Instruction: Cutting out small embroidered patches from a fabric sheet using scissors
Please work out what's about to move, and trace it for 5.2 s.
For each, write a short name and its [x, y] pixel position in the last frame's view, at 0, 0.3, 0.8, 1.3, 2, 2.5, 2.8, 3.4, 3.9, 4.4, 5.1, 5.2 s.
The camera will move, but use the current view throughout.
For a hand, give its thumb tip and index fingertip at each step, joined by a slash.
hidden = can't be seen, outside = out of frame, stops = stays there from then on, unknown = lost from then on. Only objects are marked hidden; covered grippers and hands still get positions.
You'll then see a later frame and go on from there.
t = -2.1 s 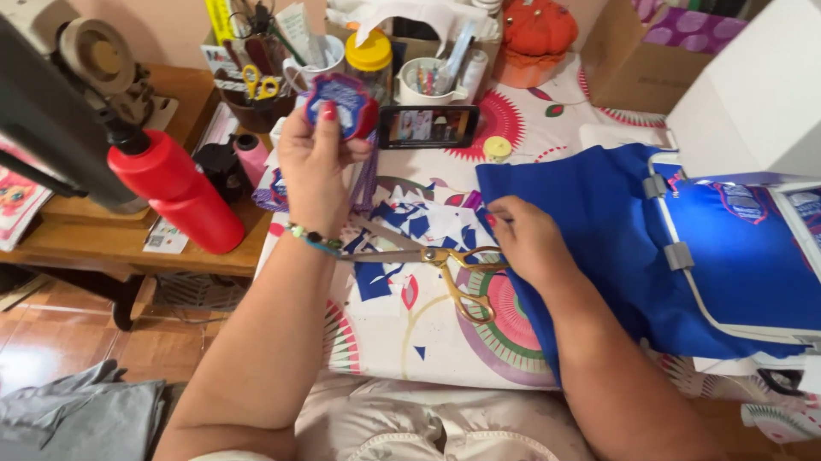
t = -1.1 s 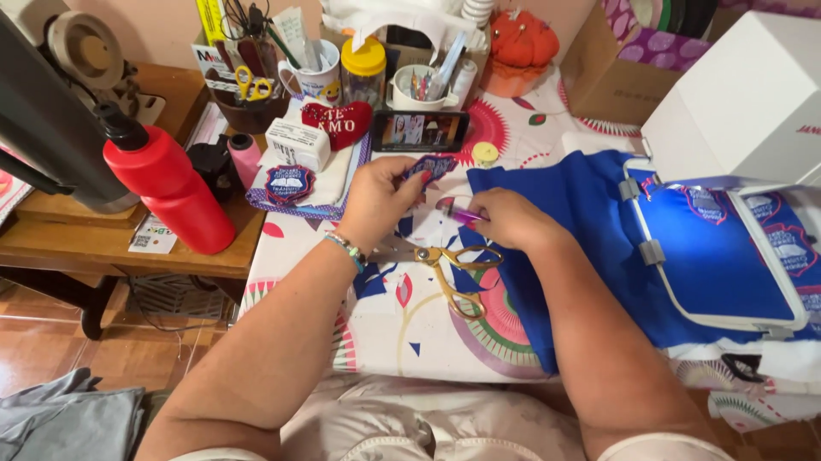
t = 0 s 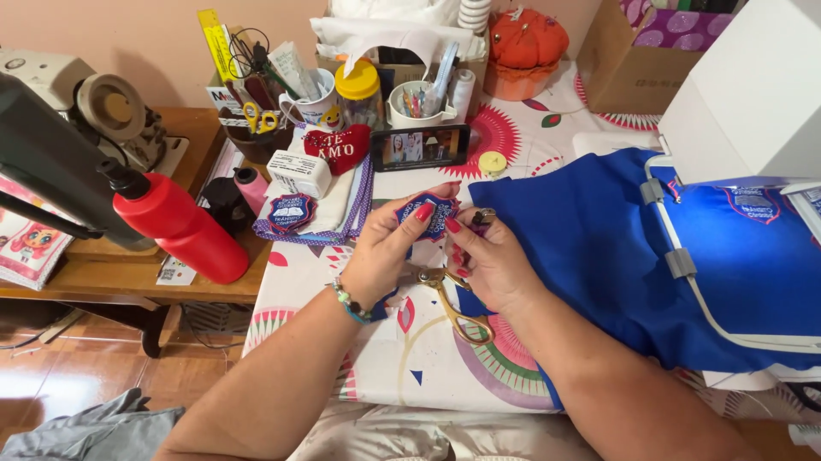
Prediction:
blue embroidered shield patch: [427, 215] [414, 212] [416, 212] [403, 206] [414, 212] [416, 214] [417, 215] [417, 214] [416, 212] [419, 220] [419, 213] [420, 214]
purple lighter: [472, 233] [454, 252] [445, 258] [435, 247] [445, 260] [446, 255] [448, 256] [450, 256] [452, 256] [464, 229] [446, 260] [446, 260]
left hand: [430, 203]/[448, 186] [411, 194]/[435, 172] [407, 199]/[433, 171] [392, 193]/[418, 165] [402, 202]/[426, 172] [405, 203]/[429, 175] [407, 202]/[431, 174] [406, 201]/[430, 174] [405, 201]/[429, 175] [414, 201]/[436, 183] stops
right hand: [447, 221]/[453, 229] [452, 218]/[435, 240] [449, 221]/[426, 253] [430, 249]/[415, 229] [435, 234]/[440, 261] [443, 233]/[433, 253] [444, 230]/[430, 251] [445, 230]/[430, 248] [450, 230]/[435, 250] [447, 223]/[449, 217] [442, 232]/[429, 248] [442, 233]/[429, 246]

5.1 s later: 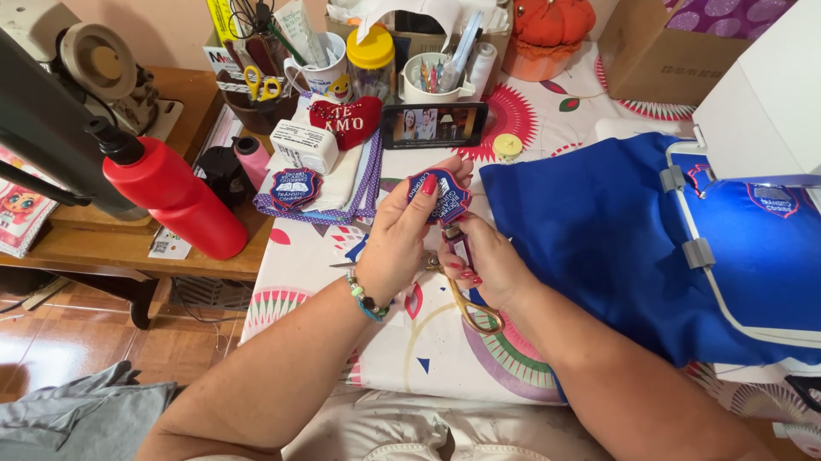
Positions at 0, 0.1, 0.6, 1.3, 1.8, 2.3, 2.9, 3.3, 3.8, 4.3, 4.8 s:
purple lighter: [458, 247] [458, 247] [463, 242] [471, 237] [483, 219] [457, 247] [459, 244] [467, 238] stops
left hand: [432, 179]/[456, 161] [433, 181]/[458, 161] [438, 184]/[463, 162] [436, 183]/[457, 162] [451, 184]/[472, 181] [451, 185]/[471, 180] [448, 182]/[470, 179] [446, 183]/[465, 178] [449, 184]/[466, 196] [440, 182]/[465, 185] [437, 180]/[463, 177]
right hand: [455, 217]/[440, 233] [455, 219]/[440, 232] [463, 214]/[445, 210] [475, 208]/[458, 204] [466, 207]/[464, 204] [455, 215]/[442, 240] [457, 216]/[441, 226] [468, 211]/[453, 209] stops

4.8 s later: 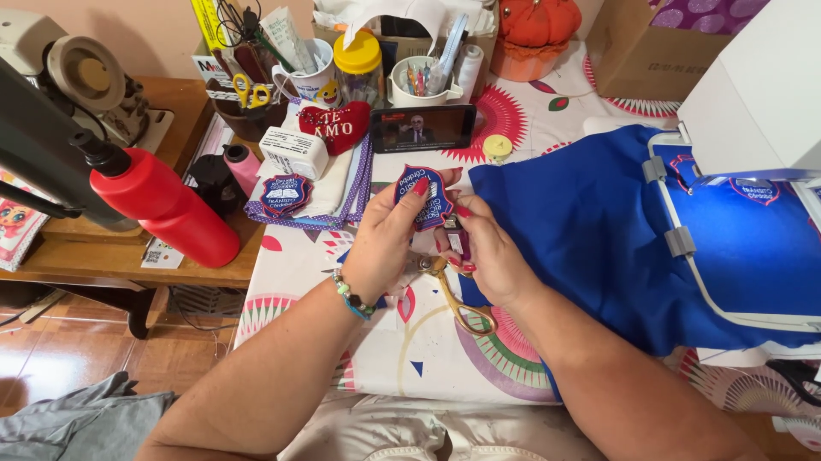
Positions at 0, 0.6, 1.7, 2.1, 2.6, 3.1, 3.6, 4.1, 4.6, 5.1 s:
blue embroidered shield patch: [422, 196] [423, 196] [426, 198] [435, 187] [449, 194] [451, 198] [441, 192] stops
left hand: [425, 183]/[452, 180] [434, 178]/[456, 179] [435, 179]/[450, 193] [430, 186]/[448, 174] [439, 197]/[457, 180] [443, 201]/[463, 184] [433, 192]/[451, 193] [429, 185]/[448, 191] [431, 191]/[451, 186] [432, 193]/[453, 187]
right hand: [461, 210]/[448, 210] [463, 210]/[451, 208] [472, 196]/[455, 199] [474, 191]/[459, 224] [460, 215]/[454, 232] [461, 211]/[453, 231] [475, 190]/[450, 211] [477, 186]/[458, 212] [457, 215]/[450, 239] [456, 215]/[444, 240]

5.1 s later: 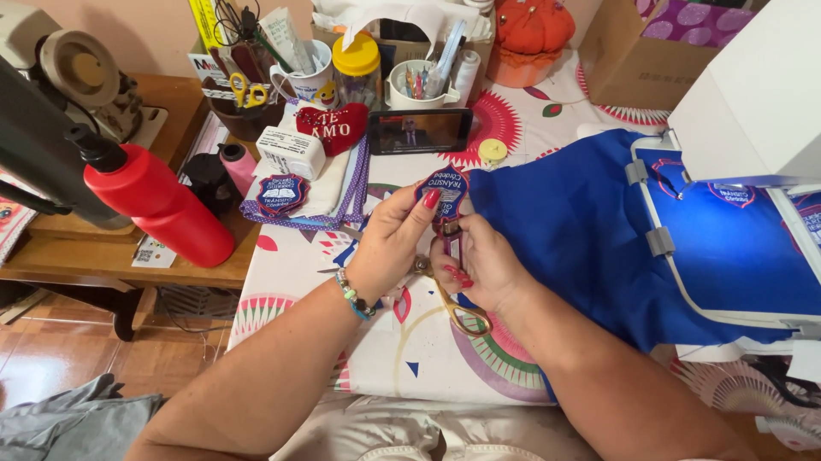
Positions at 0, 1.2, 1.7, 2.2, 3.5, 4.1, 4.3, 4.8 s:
blue embroidered shield patch: [444, 193] [437, 188] [443, 201] [439, 193] [439, 198] [440, 203] [440, 203] [422, 196]
purple lighter: [453, 243] [457, 239] [478, 224] [448, 244] [459, 237] stops
left hand: [430, 194]/[451, 188] [421, 188]/[443, 189] [445, 200]/[455, 190] [432, 187]/[447, 168] [434, 186]/[448, 201] [439, 180]/[446, 207] [440, 182]/[446, 210] [427, 187]/[424, 186]
right hand: [452, 217]/[440, 242] [456, 212]/[442, 236] [454, 204]/[457, 216] [445, 221]/[437, 233] [462, 211]/[441, 214] [470, 203]/[453, 210] [470, 203]/[452, 211] [473, 195]/[451, 214]

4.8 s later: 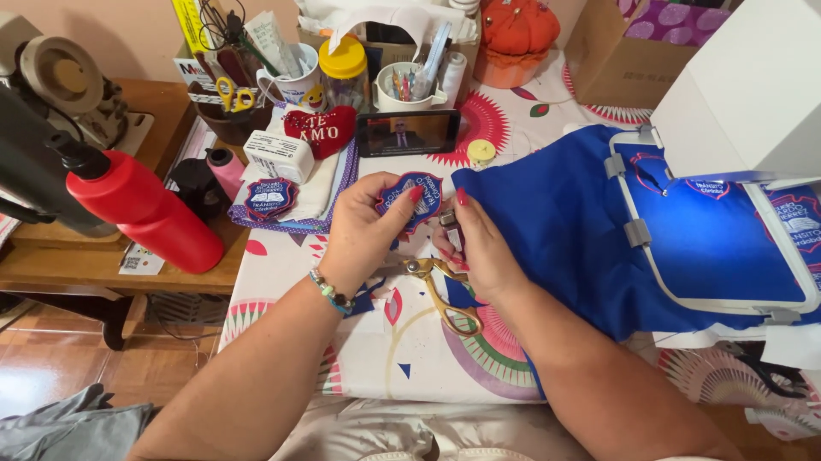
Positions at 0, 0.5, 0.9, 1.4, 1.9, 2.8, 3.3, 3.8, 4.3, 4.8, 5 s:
blue embroidered shield patch: [412, 199] [423, 197] [416, 191] [418, 194] [418, 195] [422, 198] [423, 198] [418, 202] [429, 184] [413, 172] [396, 166]
purple lighter: [453, 234] [463, 228] [448, 240] [444, 241] [453, 232] [463, 222] [474, 214] [470, 220] [475, 213] [441, 233] [440, 230]
left hand: [416, 189]/[413, 189] [428, 186]/[448, 188] [418, 184]/[440, 179] [422, 183]/[446, 175] [420, 182]/[441, 172] [424, 187]/[447, 173] [422, 188]/[442, 185] [430, 186]/[434, 206] [430, 200]/[425, 224] [396, 174]/[410, 185] [386, 162]/[404, 184]
right hand: [462, 197]/[441, 216] [471, 185]/[452, 210] [446, 209]/[436, 230] [444, 214]/[427, 215] [456, 206]/[440, 212] [471, 193]/[457, 198] [496, 181]/[477, 189] [440, 214]/[444, 209] [447, 205]/[449, 205] [449, 207]/[436, 209] [440, 221]/[435, 191]

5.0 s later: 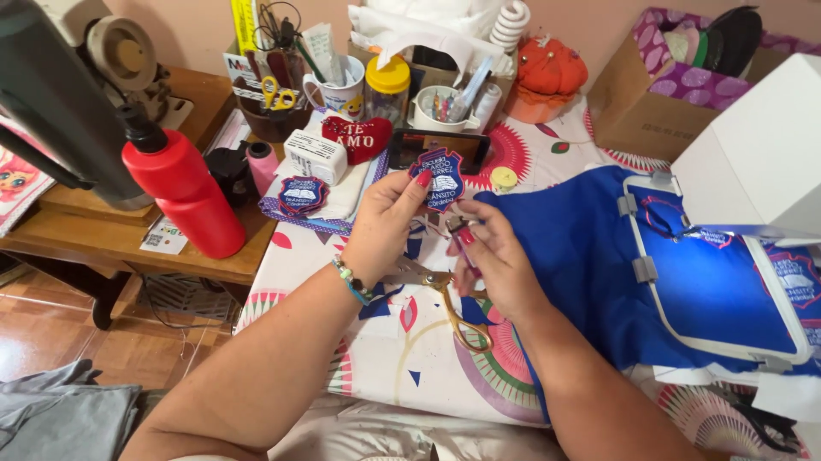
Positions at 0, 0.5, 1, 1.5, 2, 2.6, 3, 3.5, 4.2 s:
blue embroidered shield patch: [437, 178] [452, 193] [453, 196] [453, 197] [453, 198] stops
purple lighter: [464, 245] [474, 247] [471, 251] [478, 249] [482, 244] [491, 237] [479, 261] [468, 254] [471, 252]
left hand: [429, 173]/[442, 196] [438, 189]/[449, 200] [443, 188]/[457, 199] [441, 190]/[454, 203] [440, 189]/[454, 202] [448, 199]/[453, 204] [453, 204]/[462, 195] [445, 192]/[457, 190] [448, 198]/[461, 197]
right hand: [467, 236]/[464, 207] [480, 230]/[467, 225] [475, 232]/[466, 229] [481, 229]/[473, 225] [488, 225]/[481, 219] [494, 218]/[493, 202] [472, 224]/[460, 227] [468, 234]/[455, 225] [473, 229]/[467, 226]

